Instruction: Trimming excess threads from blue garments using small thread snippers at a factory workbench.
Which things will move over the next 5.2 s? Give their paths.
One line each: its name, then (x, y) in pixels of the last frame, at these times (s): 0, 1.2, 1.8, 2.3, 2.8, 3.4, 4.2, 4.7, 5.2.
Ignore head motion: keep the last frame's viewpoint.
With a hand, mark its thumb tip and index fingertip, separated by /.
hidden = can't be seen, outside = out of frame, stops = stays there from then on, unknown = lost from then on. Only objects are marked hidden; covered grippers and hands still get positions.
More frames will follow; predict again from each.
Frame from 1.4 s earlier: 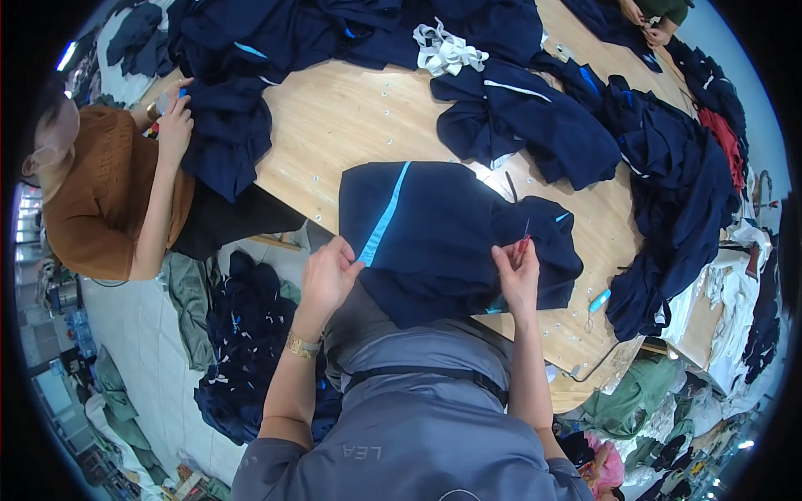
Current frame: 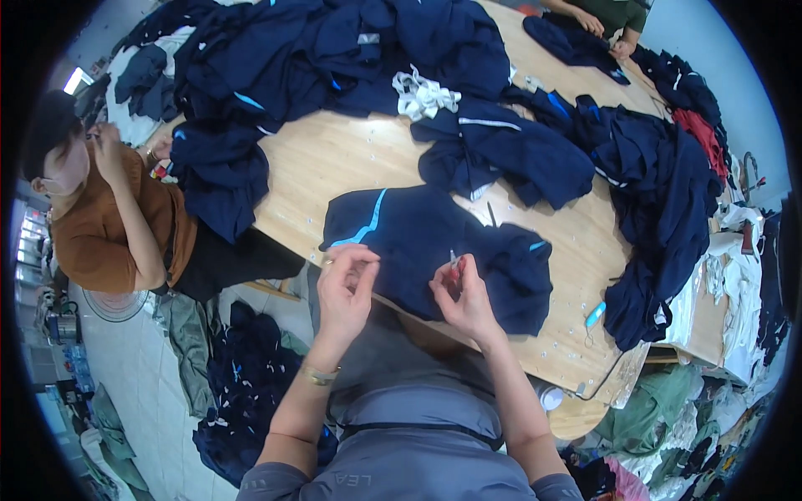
navy shorts with light blue stripe: (432, 250) (426, 240) (432, 234) (436, 236) stops
red thread snippers: (455, 264) (526, 246) (455, 252) (507, 288) (468, 264) (470, 285) (450, 278) (482, 268) (417, 324)
left hand: (380, 268)/(374, 256) (374, 251)/(397, 247) (396, 265)/(404, 260) (388, 246)/(417, 239) (395, 245)/(424, 239) (408, 243)/(415, 252) (406, 247)/(421, 237) (408, 247)/(424, 240) (407, 249)/(424, 255)
right hand: (433, 287)/(448, 274) (475, 260)/(496, 266) (426, 265)/(450, 263) (469, 319)/(489, 320) (451, 273)/(470, 278) (440, 296)/(446, 307) (436, 289)/(463, 293) (465, 274)/(477, 284) (402, 330)/(414, 312)

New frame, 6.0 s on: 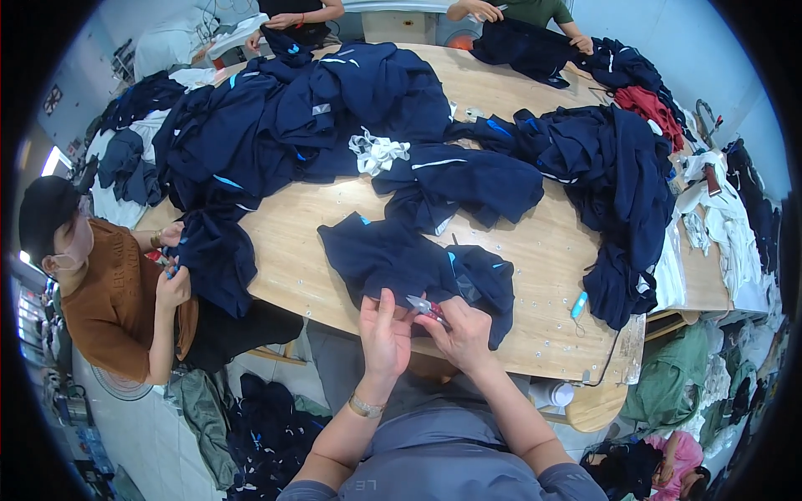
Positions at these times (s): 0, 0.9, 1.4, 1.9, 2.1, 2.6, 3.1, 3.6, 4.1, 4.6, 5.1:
red thread snippers: (426, 308) (449, 298) (466, 294) (443, 345) (440, 312) (423, 310) (426, 323) (437, 313) (442, 291) (429, 314) (450, 290)
right hand: (415, 321)/(441, 320) (426, 306)/(441, 301) (443, 280)/(442, 281) (418, 343)/(421, 338) (428, 327)/(439, 326) (412, 321)/(441, 322) (415, 307)/(421, 286) (420, 308)/(425, 295) (430, 299)/(436, 300) (420, 322)/(441, 323) (433, 300)/(445, 307)

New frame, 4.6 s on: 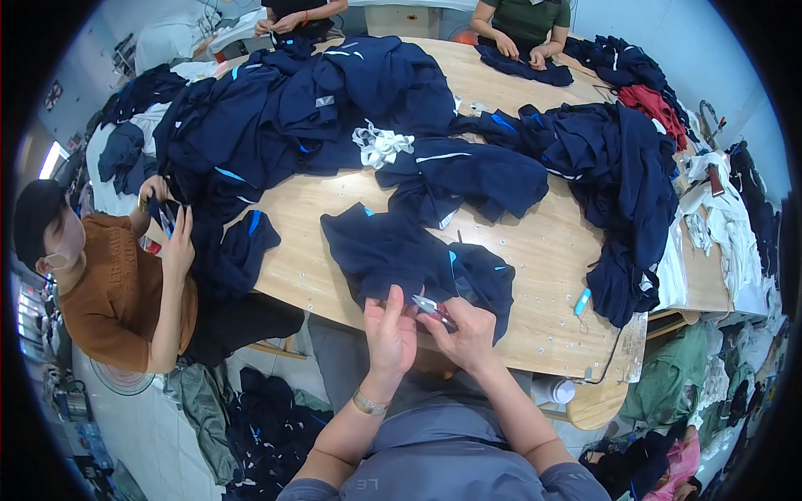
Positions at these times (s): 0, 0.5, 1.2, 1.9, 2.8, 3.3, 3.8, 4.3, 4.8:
red thread snippers: (432, 308) (455, 284) (443, 294) (463, 290) (453, 283) (453, 286) (453, 285) (441, 297) (440, 295)
left hand: (387, 288)/(394, 284) (390, 288)/(396, 277) (397, 288)/(399, 279) (394, 288)/(399, 280) (383, 285)/(400, 271) (411, 290)/(408, 271) (421, 301)/(404, 274) (400, 290)/(407, 286) (399, 292)/(408, 288)
right hand: (423, 316)/(445, 318) (438, 295)/(449, 301) (434, 291)/(436, 280) (444, 286)/(455, 280) (441, 291)/(454, 300) (432, 289)/(432, 286) (438, 294)/(436, 294) (431, 302)/(446, 301) (429, 302)/(446, 301)

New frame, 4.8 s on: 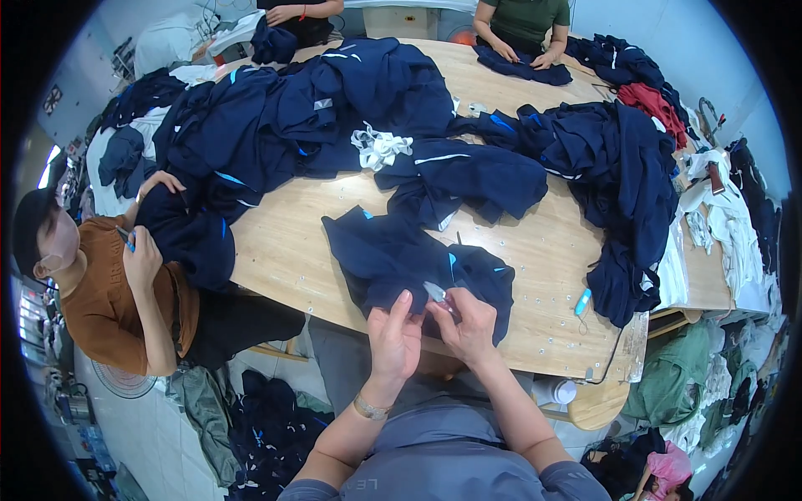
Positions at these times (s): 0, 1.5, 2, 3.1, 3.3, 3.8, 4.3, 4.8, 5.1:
navy shorts with light blue stripe: (414, 267) (413, 267) (398, 279) (405, 279) stops
red thread snippers: (440, 297) (446, 286) (498, 307) (498, 318) (470, 301) (464, 304) (475, 331) (434, 320) (467, 330)
left hand: (399, 295)/(407, 291) (380, 292)/(398, 282) (331, 288)/(342, 289) (406, 312)/(409, 315) (416, 317)/(424, 307) (429, 324)/(432, 315) (402, 312)/(420, 318) (404, 322)/(426, 325) (414, 319)/(433, 321)
right hand: (429, 304)/(446, 303) (426, 287)/(437, 279) (476, 306)/(494, 317) (465, 323)/(478, 318) (436, 318)/(452, 308) (437, 320)/(459, 312) (447, 340)/(467, 334) (434, 329)/(445, 317) (447, 337)/(465, 336)

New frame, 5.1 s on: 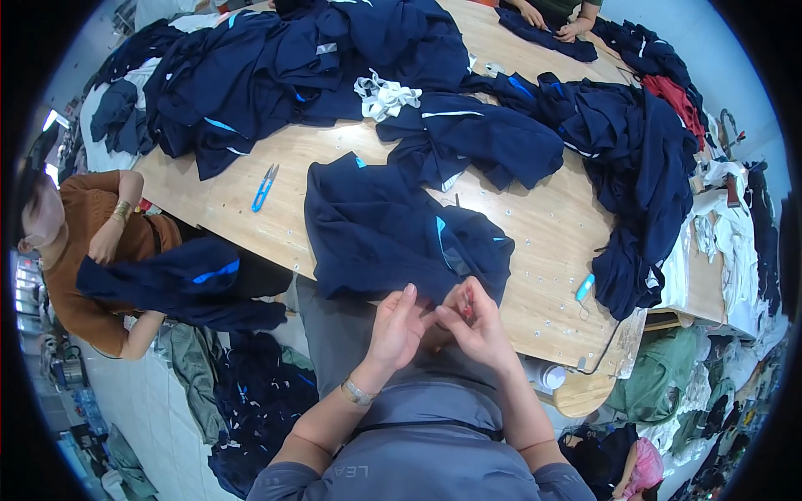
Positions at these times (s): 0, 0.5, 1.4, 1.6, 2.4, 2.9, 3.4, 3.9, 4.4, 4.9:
red thread snippers: (465, 304) (476, 260) (455, 291) (454, 289) (456, 291) (472, 281) (460, 326) (453, 296) (453, 297) (485, 282)
left hand: (408, 286)/(429, 291) (407, 284)/(425, 278) (402, 272)/(420, 267) (406, 274)/(424, 271) (403, 271)/(422, 271) (400, 272)/(422, 262) (413, 281)/(422, 265) (412, 282)/(422, 271) (414, 280)/(423, 266) (393, 266)/(407, 259)
right hand: (442, 309)/(462, 311) (438, 277)/(465, 278) (446, 300)/(469, 300) (444, 298)/(469, 298) (449, 301)/(471, 300) (451, 292)/(466, 294) (443, 336)/(447, 330) (441, 304)/(463, 299) (439, 309)/(463, 302) (451, 293)/(480, 287)

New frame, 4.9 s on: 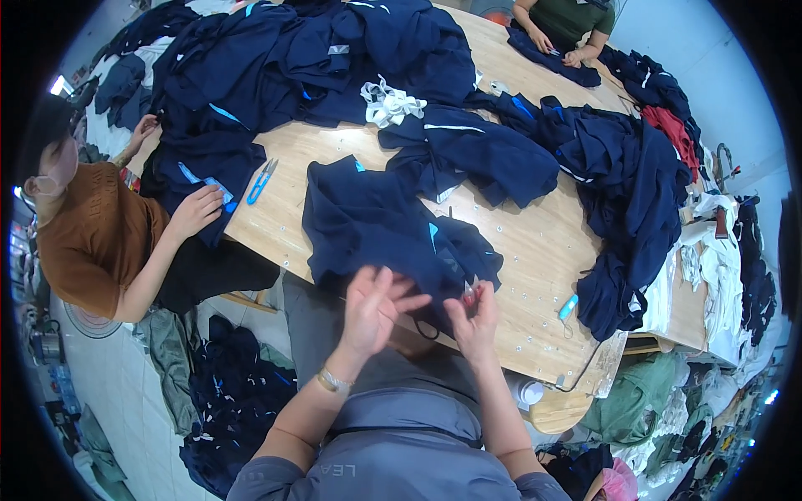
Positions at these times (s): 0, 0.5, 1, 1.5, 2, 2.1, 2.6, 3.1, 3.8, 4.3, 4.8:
navy shorts with light blue stripe: (393, 235) (394, 248) (396, 243) (404, 246) (403, 245) (401, 244) (404, 242) (395, 246) (459, 245) (439, 266) (436, 263)
red thread snippers: (471, 293) (490, 327) (474, 326) (495, 326) (516, 301) (496, 316) (459, 304) (515, 279) (668, 290) (577, 266) (474, 233)
left hand: (383, 270)/(397, 264) (330, 282)/(330, 266) (377, 309)/(373, 301) (429, 280)/(439, 287) (429, 281)/(447, 275) (425, 279)/(441, 272) (431, 283)/(437, 270) (403, 289)/(408, 277) (284, 217)/(285, 203) (320, 238)/(317, 236) (404, 242)/(381, 237)
right hand: (437, 301)/(465, 298) (474, 324)/(486, 314) (466, 319)/(476, 314) (466, 317)/(483, 322) (482, 295)/(496, 305) (474, 301)/(485, 309) (448, 312)/(467, 316) (489, 274)/(501, 278) (656, 258)/(648, 283) (557, 266)/(571, 267) (447, 234)/(461, 237)

